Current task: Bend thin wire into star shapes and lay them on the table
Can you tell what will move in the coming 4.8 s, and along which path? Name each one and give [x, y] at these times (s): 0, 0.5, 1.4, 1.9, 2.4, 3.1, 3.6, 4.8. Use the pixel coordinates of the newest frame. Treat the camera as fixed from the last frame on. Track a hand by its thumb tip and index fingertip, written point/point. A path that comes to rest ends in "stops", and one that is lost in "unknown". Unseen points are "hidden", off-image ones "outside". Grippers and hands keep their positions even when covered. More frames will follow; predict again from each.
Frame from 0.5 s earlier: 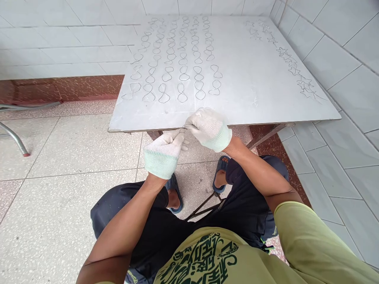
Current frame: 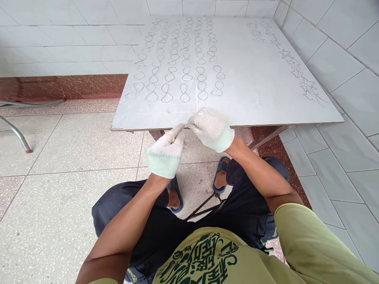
thin dark wire: [185, 126] [184, 132] [182, 131] [183, 130] [188, 131] [191, 134] [190, 137] [188, 132]
left hand: [183, 133]/[184, 126] [182, 135]/[187, 138] [180, 132]/[178, 134] [179, 132]/[178, 137] [185, 127]/[180, 138] [188, 137]/[185, 143] unknown
right hand: [187, 124]/[188, 127] [184, 131]/[188, 132] [190, 138]/[189, 147] [184, 131]/[187, 142] [188, 128]/[186, 131] [193, 135]/[188, 131] [189, 138]/[186, 138] [189, 136]/[192, 142]

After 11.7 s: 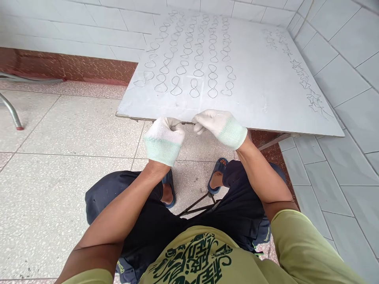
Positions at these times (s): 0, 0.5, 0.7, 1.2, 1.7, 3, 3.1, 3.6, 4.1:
thin dark wire: [188, 123] [187, 125] [190, 128] [193, 129] [192, 125] [190, 128] [187, 128] [192, 134] [191, 126]
right hand: [189, 115]/[194, 127] [188, 121]/[195, 133] [190, 119]/[198, 133] [192, 120]/[197, 132] [188, 115]/[196, 127] [189, 115]/[196, 127] [187, 123]/[196, 132] [191, 133]/[194, 140] [191, 122]/[196, 129]

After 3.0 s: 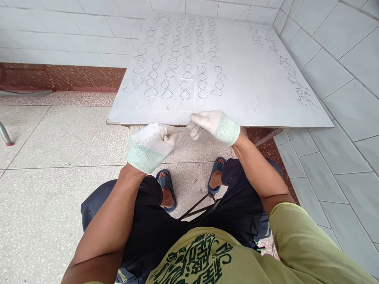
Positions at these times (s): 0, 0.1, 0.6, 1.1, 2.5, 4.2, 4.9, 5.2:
thin dark wire: [182, 131] [179, 131] [185, 137] [184, 129] [185, 129] [191, 146] [197, 150] [197, 149]
left hand: [172, 136]/[171, 150] [174, 137]/[172, 150] [177, 141]/[178, 152] [177, 133]/[177, 142] [177, 132]/[178, 147] [191, 148]/[187, 148] [194, 152]/[187, 147] unknown
right hand: [180, 118]/[188, 130] [179, 126]/[189, 134] [184, 135]/[187, 142] [182, 125]/[189, 132] [188, 132]/[193, 140] [189, 136]/[196, 143] [192, 141]/[196, 146] [192, 141]/[195, 146]

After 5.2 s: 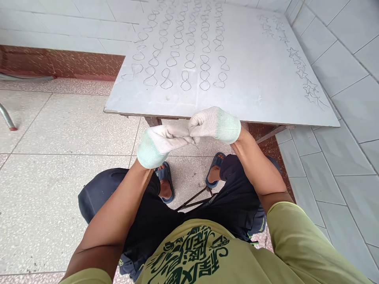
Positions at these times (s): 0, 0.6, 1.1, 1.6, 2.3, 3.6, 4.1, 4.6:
thin dark wire: [194, 142] [193, 138] [191, 134] [192, 133] [192, 136] [186, 130] [173, 114] [176, 115]
right hand: [190, 134]/[193, 139] [188, 132]/[193, 138] [187, 128]/[191, 133] [184, 127]/[191, 132] [182, 120]/[189, 129] [185, 115]/[189, 125] [175, 121]/[179, 127] [180, 123]/[181, 129]

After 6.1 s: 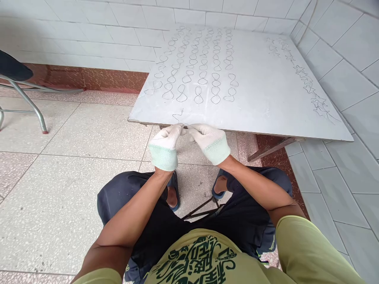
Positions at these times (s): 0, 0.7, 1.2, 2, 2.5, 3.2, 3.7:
thin dark wire: [180, 120] [182, 120] [183, 119] [179, 121] [182, 119] [180, 120] [187, 135]
left hand: [180, 125]/[182, 131] [185, 122]/[184, 134] [188, 125]/[188, 129] [186, 126]/[182, 134] [187, 124]/[188, 128] [185, 125]/[181, 138] [191, 134]/[184, 141]
right hand: [187, 127]/[182, 133] [186, 129]/[184, 138] [189, 128]/[187, 138] [191, 129]/[188, 132] [192, 125]/[191, 133] [190, 132]/[190, 142] [190, 144]/[195, 151]

